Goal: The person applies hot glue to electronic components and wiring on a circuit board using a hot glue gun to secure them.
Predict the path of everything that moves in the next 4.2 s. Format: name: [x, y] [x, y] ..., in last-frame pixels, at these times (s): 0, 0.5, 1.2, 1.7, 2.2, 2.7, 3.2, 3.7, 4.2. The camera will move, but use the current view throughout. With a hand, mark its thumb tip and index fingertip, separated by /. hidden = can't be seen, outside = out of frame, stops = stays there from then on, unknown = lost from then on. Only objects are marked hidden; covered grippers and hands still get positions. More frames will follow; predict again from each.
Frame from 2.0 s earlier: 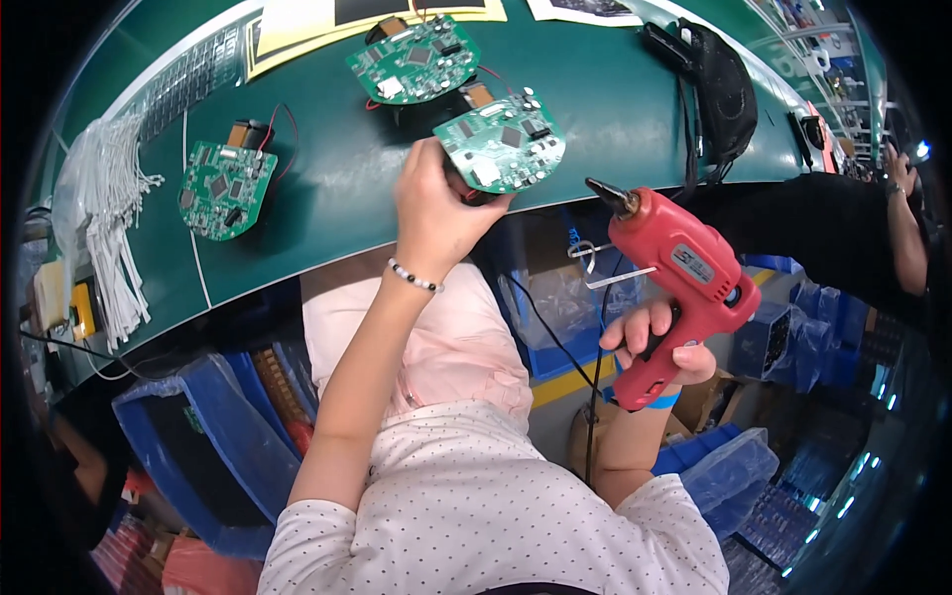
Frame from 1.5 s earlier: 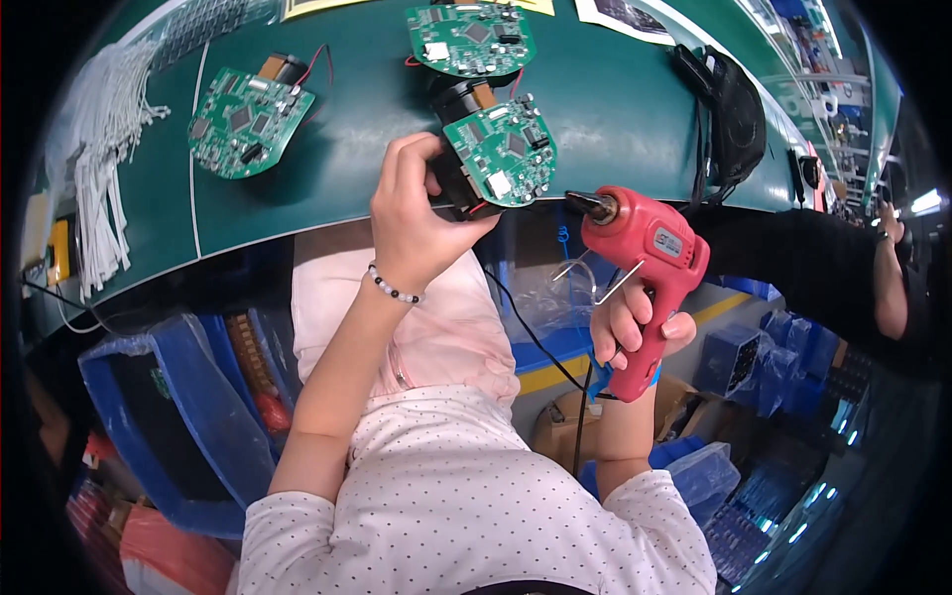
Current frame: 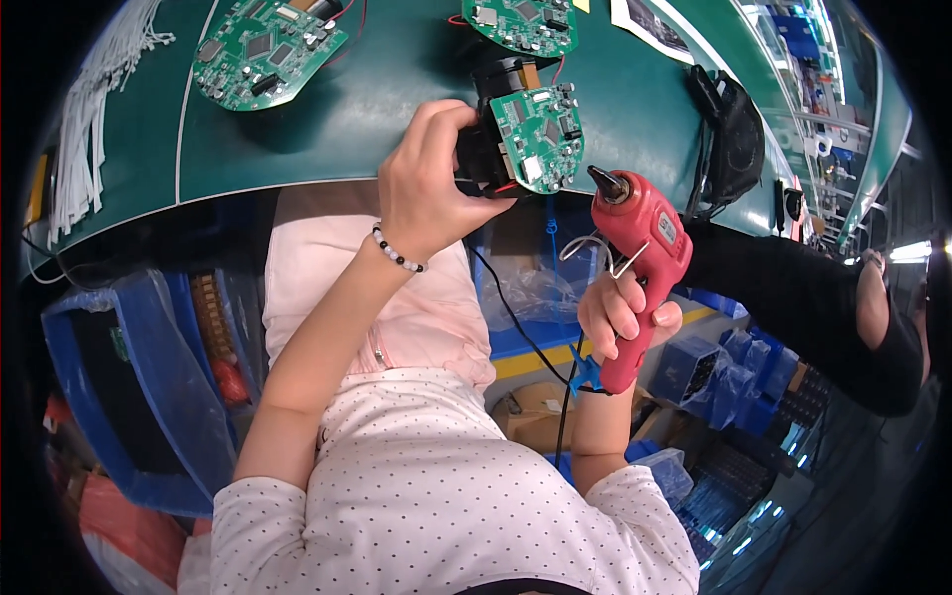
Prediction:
red hot glue gun: [649, 241] [650, 233] [688, 238] [692, 235] [689, 232] [681, 226] [681, 224] [682, 229] [681, 240]
green circuit board assembly: [528, 137] [536, 139] [543, 138] stops
right hand: [663, 321]/[641, 307] [666, 316]/[639, 300] [700, 346]/[669, 298] [707, 343]/[676, 295] [711, 340]/[680, 299] [704, 337]/[672, 280] [706, 340]/[677, 259] [705, 345]/[677, 260] [698, 349]/[676, 265]

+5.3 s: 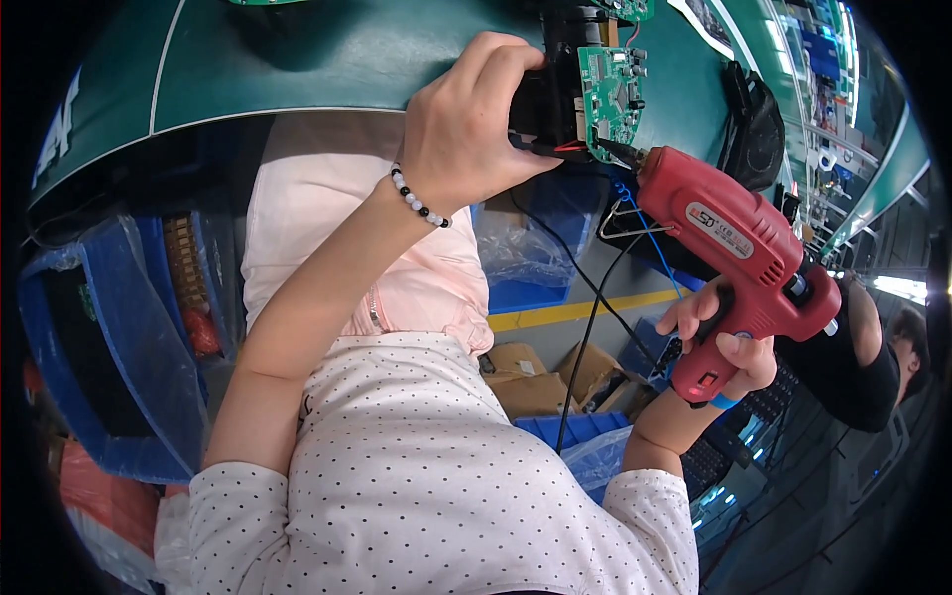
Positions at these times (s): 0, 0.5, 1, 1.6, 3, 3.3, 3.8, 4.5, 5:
red hot glue gun: [723, 235] [721, 240] [722, 236] [725, 227] [730, 228] [730, 229] [725, 228] [719, 233] [748, 247]
green circuit board assembly: [599, 100] hidden hidden [600, 99] [602, 100] [603, 100] [601, 95] [597, 93] [569, 85]
right hand: [728, 347]/[711, 261] [725, 352]/[712, 263] [725, 352]/[714, 261] [732, 345]/[716, 255] [736, 341]/[718, 261] [734, 338]/[712, 269] [731, 340]/[708, 277] [725, 345]/[705, 262] [735, 337]/[720, 294]

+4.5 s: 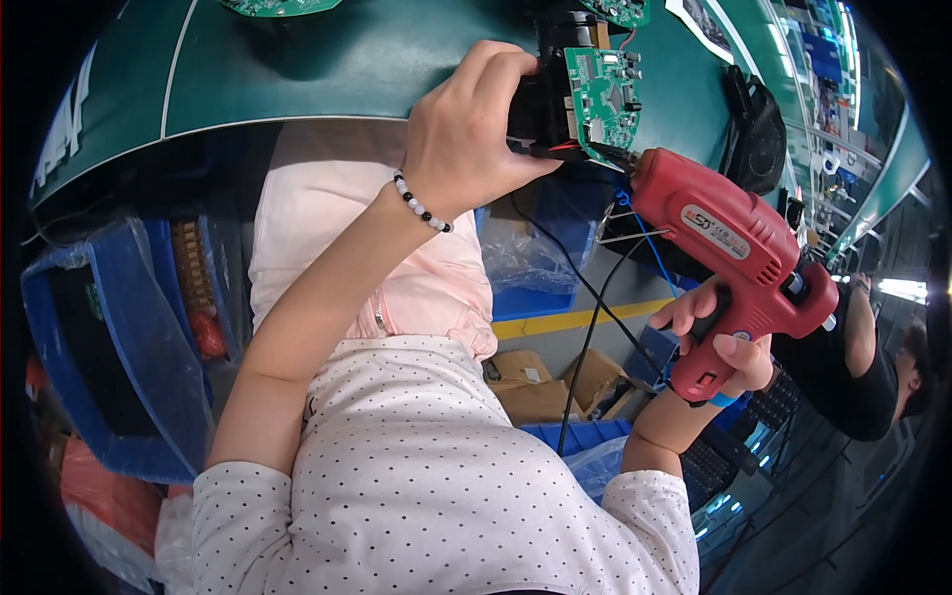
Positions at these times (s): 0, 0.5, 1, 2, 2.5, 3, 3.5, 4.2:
red hot glue gun: [717, 237] [773, 252] [772, 234] [785, 242] [836, 230] [759, 108] [749, 100] [747, 98]
green circuit board assembly: [593, 100] [585, 85] [595, 86] [656, 87] stops
left hand: [543, 149]/[533, 73] [536, 136]/[520, 63] [531, 143]/[525, 72] [588, 124]/[577, 71] [589, 125]/[588, 69] [584, 127]/[584, 74] [577, 129]/[576, 76] [579, 125]/[581, 69]
right hand: [724, 348]/[704, 267] [734, 341]/[720, 298] [722, 316]/[704, 278] [711, 296]/[710, 277] [768, 231]/[771, 196] [711, 105]/[713, 87] [703, 105]/[708, 85] [709, 101]/[706, 105]

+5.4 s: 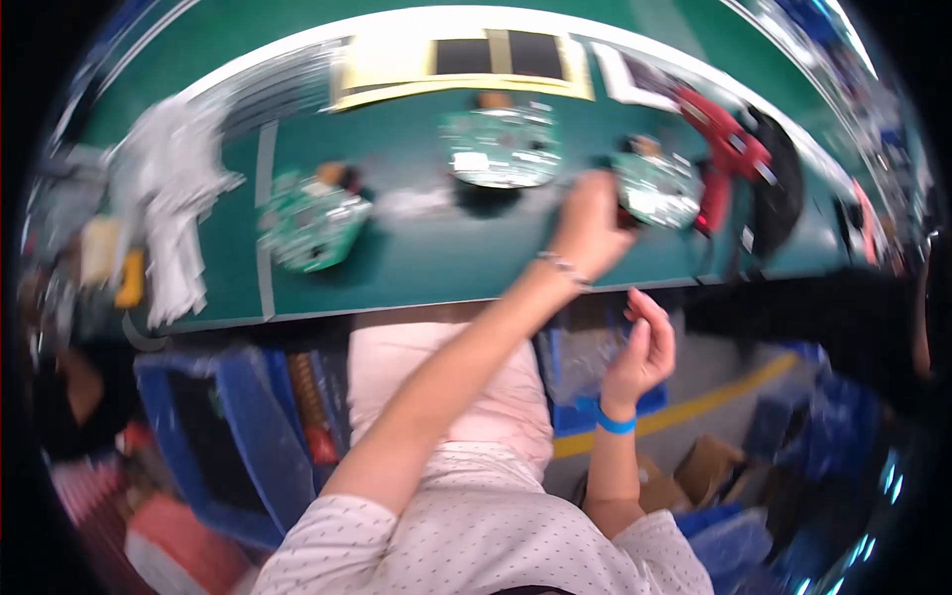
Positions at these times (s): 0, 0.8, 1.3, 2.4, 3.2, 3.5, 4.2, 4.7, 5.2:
green circuit board assembly: [314, 220] [318, 217] [369, 239] [381, 262] [371, 270] stops
left hand: [637, 228]/[621, 192] [364, 254]/[238, 230] [431, 301]/[298, 272] [345, 207]/[356, 196] [347, 230]/[348, 220] [352, 231]/[349, 222] [353, 230]/[348, 221] [343, 212]/[351, 196] [361, 225]/[365, 219]
right hand: [643, 319]/[640, 298] [521, 342]/[512, 332] [431, 298]/[449, 239] [449, 302]/[456, 263] [402, 222]/[406, 218] [409, 219]/[409, 212] [406, 225]/[407, 217] [406, 226]/[401, 207] [404, 224]/[394, 205]

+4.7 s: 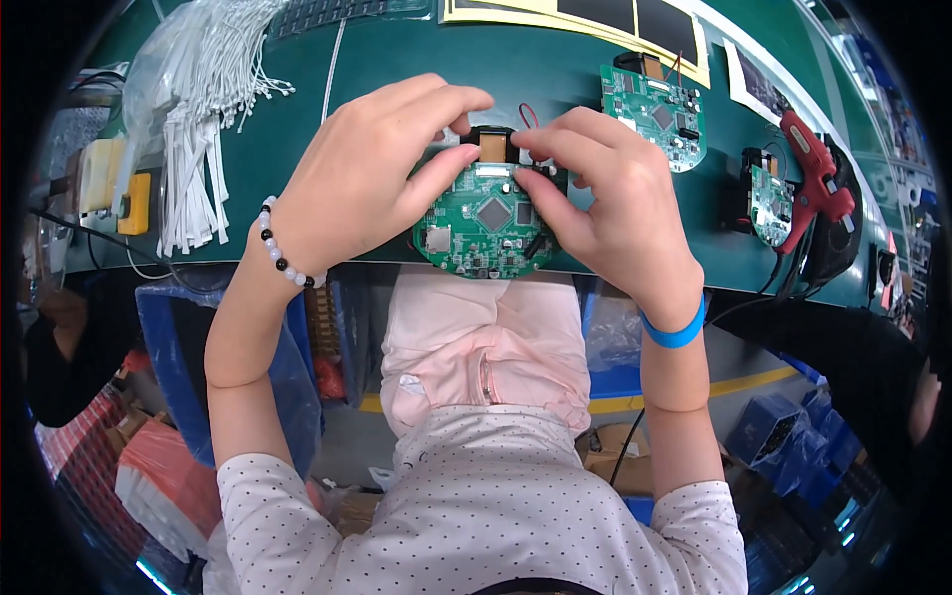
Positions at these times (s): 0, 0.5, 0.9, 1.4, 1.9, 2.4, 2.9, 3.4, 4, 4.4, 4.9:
left hand: [453, 141]/[467, 124] [480, 163]/[484, 156] [480, 155]/[481, 144] [487, 153]/[487, 140] [485, 154]/[484, 143] [474, 153]/[484, 144] [466, 172]/[480, 146] [471, 176]/[484, 151] [465, 170]/[460, 154] [469, 172]/[458, 157] [462, 168]/[461, 154]
right hand: [532, 176]/[532, 153] [532, 174]/[528, 149] [530, 175]/[526, 153] [531, 170]/[521, 149] [530, 173]/[527, 155] [524, 176]/[516, 155] [523, 179]/[511, 155] [526, 180]/[513, 155] [528, 176]/[528, 158] stops

